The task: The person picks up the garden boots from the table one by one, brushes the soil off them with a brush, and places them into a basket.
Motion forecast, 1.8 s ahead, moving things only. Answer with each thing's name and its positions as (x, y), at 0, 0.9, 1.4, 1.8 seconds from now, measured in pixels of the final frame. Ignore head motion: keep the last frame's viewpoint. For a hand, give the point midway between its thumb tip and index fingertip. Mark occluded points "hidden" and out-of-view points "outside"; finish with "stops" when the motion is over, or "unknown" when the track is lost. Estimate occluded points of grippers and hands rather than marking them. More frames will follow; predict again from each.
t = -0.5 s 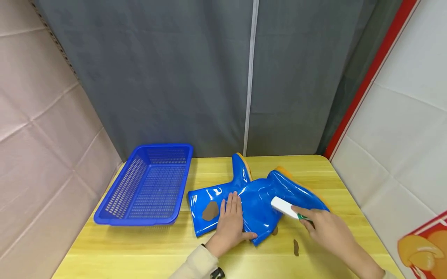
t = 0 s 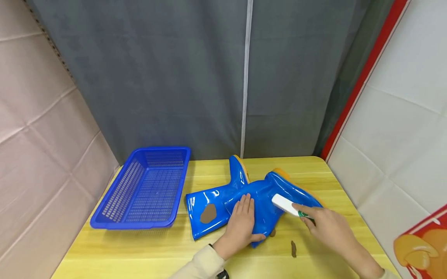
blue rubber boot: (271, 195) (274, 194) (277, 188) (272, 185)
white brush with green grip: (290, 207) (292, 209) (301, 205) (299, 203)
left hand: (260, 220) (261, 226) (268, 187) (281, 156)
right hand: (297, 215) (300, 218) (308, 213) (306, 211)

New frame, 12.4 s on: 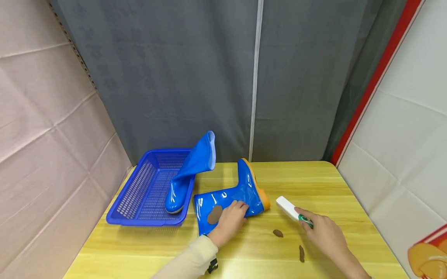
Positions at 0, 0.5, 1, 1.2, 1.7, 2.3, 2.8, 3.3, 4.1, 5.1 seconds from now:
blue rubber boot: (236, 198) (242, 193) (258, 189) (260, 190) (260, 192) (256, 205) stops
white brush with green grip: (293, 211) (292, 211) (301, 206) (303, 204) (302, 204) (297, 207) (294, 207) (270, 208) (258, 214) (255, 218)
left hand: (248, 215) (251, 207) (278, 198) (283, 201) (281, 201) (236, 211) (234, 226) (235, 225) (234, 221) unknown
right hand: (299, 219) (298, 218) (308, 213) (309, 212) (308, 212) (304, 215) (301, 215) (276, 214) (262, 220) (259, 224)

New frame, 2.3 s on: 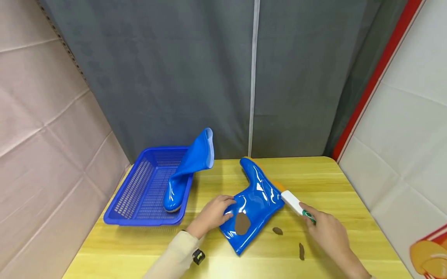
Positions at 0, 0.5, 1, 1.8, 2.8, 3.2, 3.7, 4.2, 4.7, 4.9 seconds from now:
white brush with green grip: (297, 205) (295, 206) (269, 206) (257, 213) (254, 217) (264, 223) (256, 211) (251, 219) (267, 222) (265, 218)
left hand: (235, 209) (234, 225) (234, 224) (233, 220) unknown
right hand: (305, 214) (302, 213) (275, 213) (261, 218) (258, 223) (268, 229) (260, 217) (254, 224) (271, 227) (268, 225)

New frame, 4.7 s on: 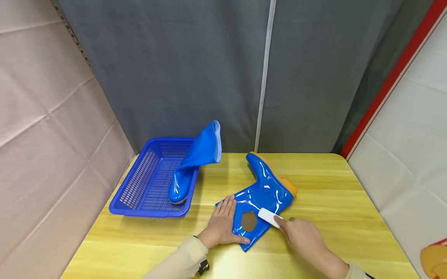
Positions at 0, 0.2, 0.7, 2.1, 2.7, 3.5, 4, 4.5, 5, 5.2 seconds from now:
white brush with green grip: (273, 219) (271, 215) (253, 225) (257, 219) (257, 215) (255, 211) (255, 211) (268, 221) (268, 214) (258, 207)
right hand: (277, 225) (274, 222) (256, 230) (262, 223) (263, 218) (259, 213) (259, 213) (273, 226) (274, 221) (262, 214)

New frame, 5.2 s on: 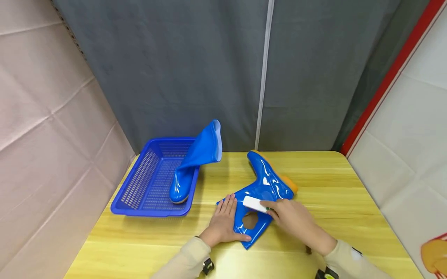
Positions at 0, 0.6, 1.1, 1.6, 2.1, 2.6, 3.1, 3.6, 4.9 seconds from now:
white brush with green grip: (259, 205) (258, 219) (273, 206) (255, 212) (260, 223) (273, 222) (257, 232) (281, 210) (279, 226)
right hand: (263, 212) (263, 223) (276, 212) (261, 218) (265, 228) (278, 226) (261, 234) (282, 217) (283, 227)

